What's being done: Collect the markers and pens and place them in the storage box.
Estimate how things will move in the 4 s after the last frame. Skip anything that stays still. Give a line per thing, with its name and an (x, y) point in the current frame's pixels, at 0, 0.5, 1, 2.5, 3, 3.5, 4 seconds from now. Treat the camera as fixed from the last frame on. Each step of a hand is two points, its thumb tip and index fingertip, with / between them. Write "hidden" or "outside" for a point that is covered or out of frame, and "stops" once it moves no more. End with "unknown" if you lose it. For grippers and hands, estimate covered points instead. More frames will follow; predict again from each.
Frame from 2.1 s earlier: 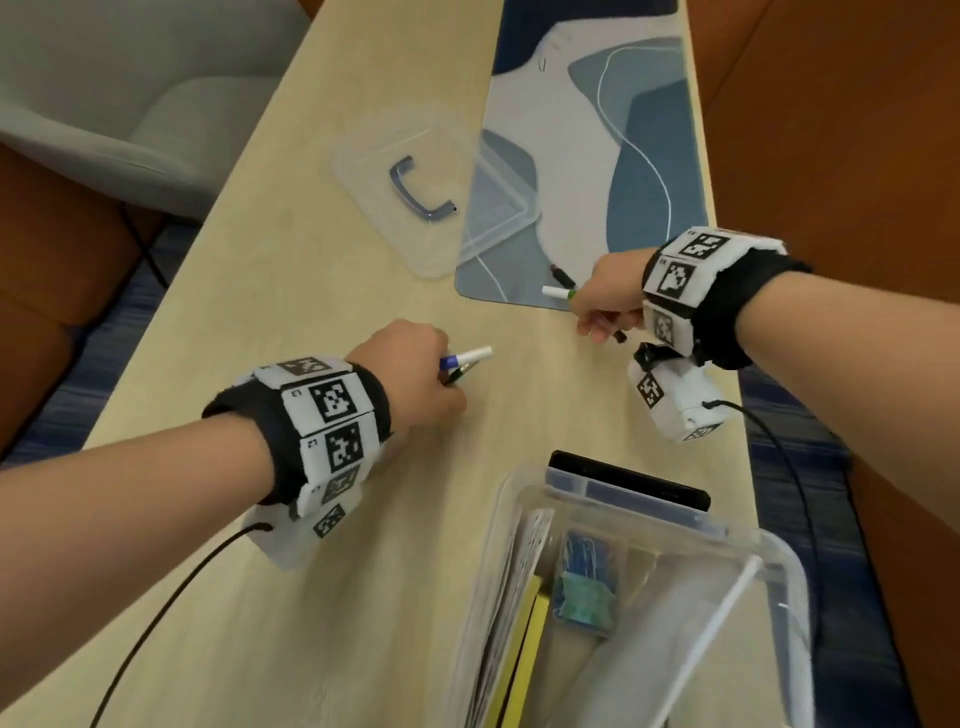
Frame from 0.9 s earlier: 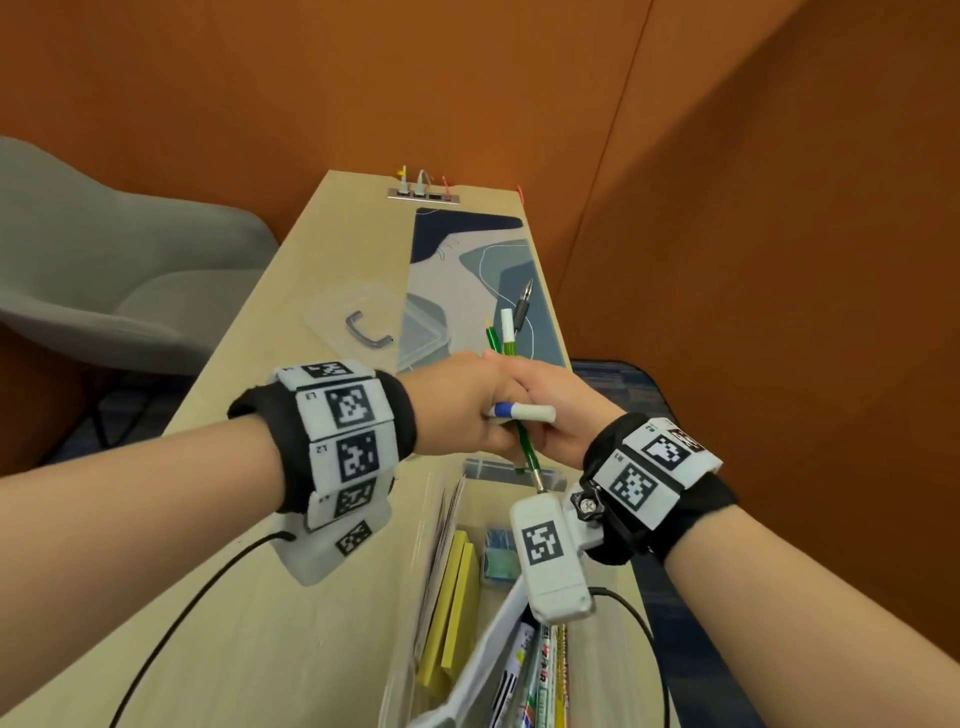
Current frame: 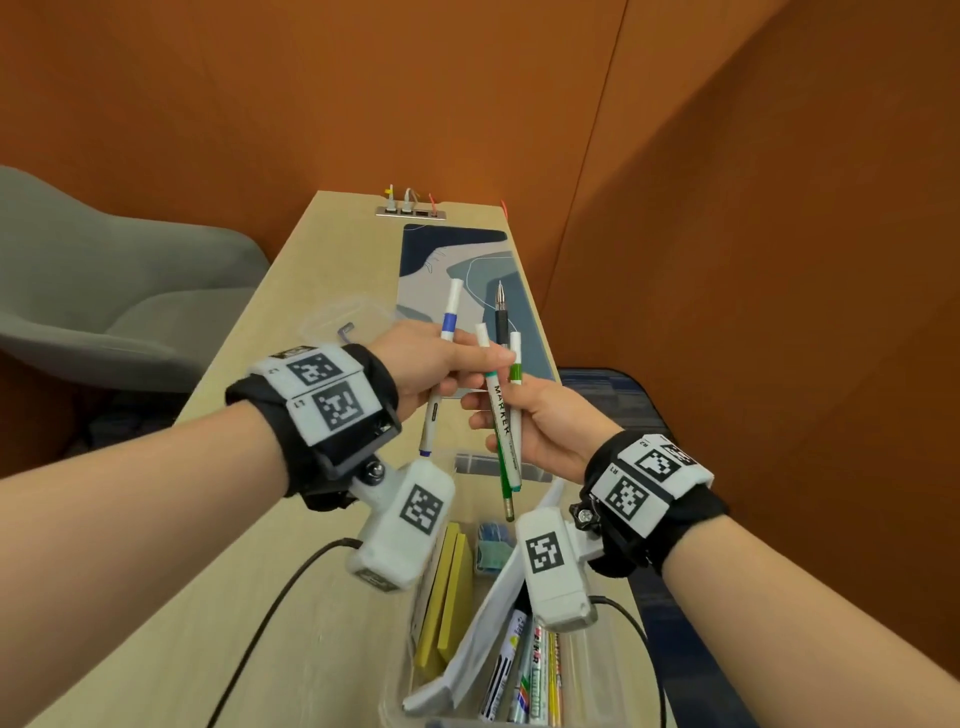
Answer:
bunch of pens, markers and a green pencil: (509, 398) (512, 405) (501, 388) (494, 298) (507, 313) (547, 370) (531, 380)
white marker with blue band: (441, 368) (450, 370) (467, 394) (483, 301) (492, 362) (473, 404) (507, 371)
left hand: (511, 355)/(504, 368) (512, 346)/(493, 335) (496, 345)/(512, 374) (508, 248)/(518, 261) (535, 324)/(545, 336) (526, 358)/(545, 390) (533, 297)/(542, 349)
right hand: (492, 378)/(466, 379) (485, 368)/(479, 373) (489, 355)/(464, 357) (561, 338)/(489, 373) (557, 298)/(486, 325) (514, 331)/(491, 345) (501, 341)/(480, 344)

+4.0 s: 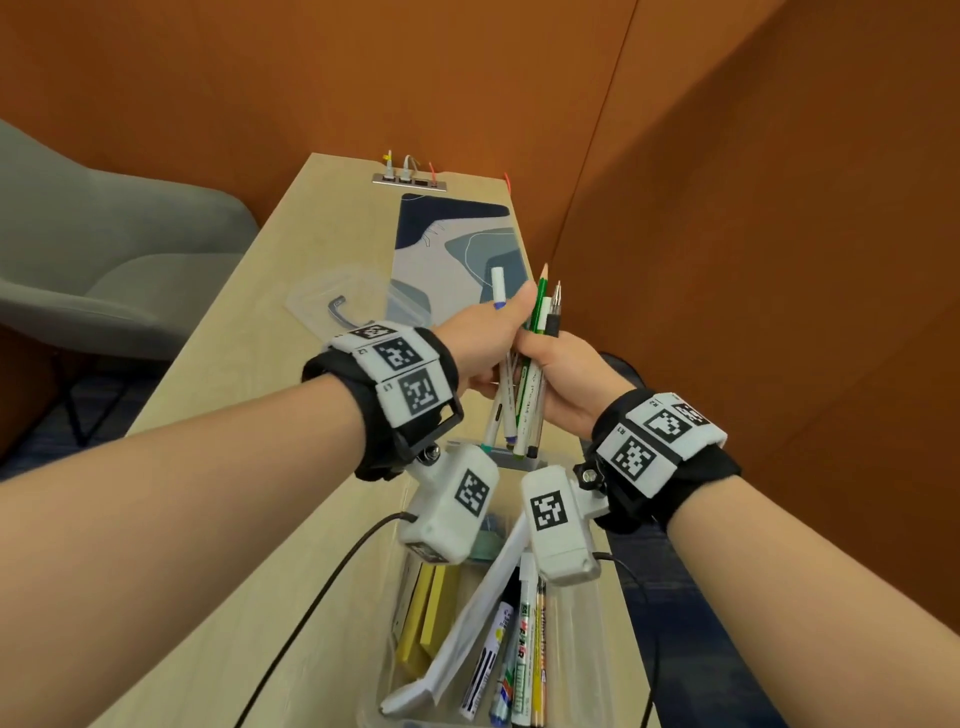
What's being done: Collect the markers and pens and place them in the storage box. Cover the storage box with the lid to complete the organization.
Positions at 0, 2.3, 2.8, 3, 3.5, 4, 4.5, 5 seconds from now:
bunch of pens, markers and a green pencil: (531, 368) hidden (517, 605) stops
clear lid with black handle: (351, 305) (351, 305) (351, 305) (351, 305) (351, 305) (400, 303) (417, 239) (495, 519)

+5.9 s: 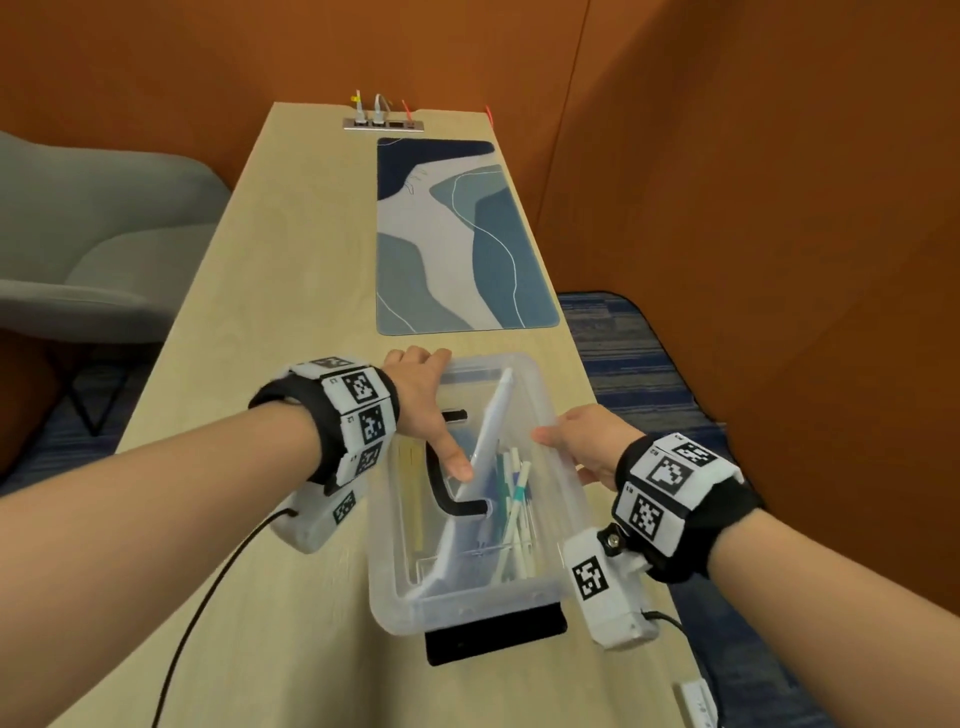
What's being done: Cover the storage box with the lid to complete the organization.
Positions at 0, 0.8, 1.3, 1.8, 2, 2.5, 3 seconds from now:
clear lid with black handle: (473, 483) (472, 447) (438, 438) (438, 441) (436, 450) (434, 446) (411, 452)
clear storage box with black latches: (474, 506) (469, 471) (441, 465) (443, 466) (440, 474) (440, 468) (417, 474)
left hand: (467, 474)/(449, 352) (440, 442)/(366, 395) (377, 452)/(308, 450) (396, 459)/(322, 429) (393, 461)/(317, 444) (350, 442)/(302, 461) (300, 404)/(292, 426)
right hand: (527, 432)/(539, 446) (561, 453)/(579, 467) (508, 418)/(551, 424) (490, 430)/(549, 417) (488, 438)/(544, 424) (482, 436)/(535, 419) (463, 427)/(507, 421)

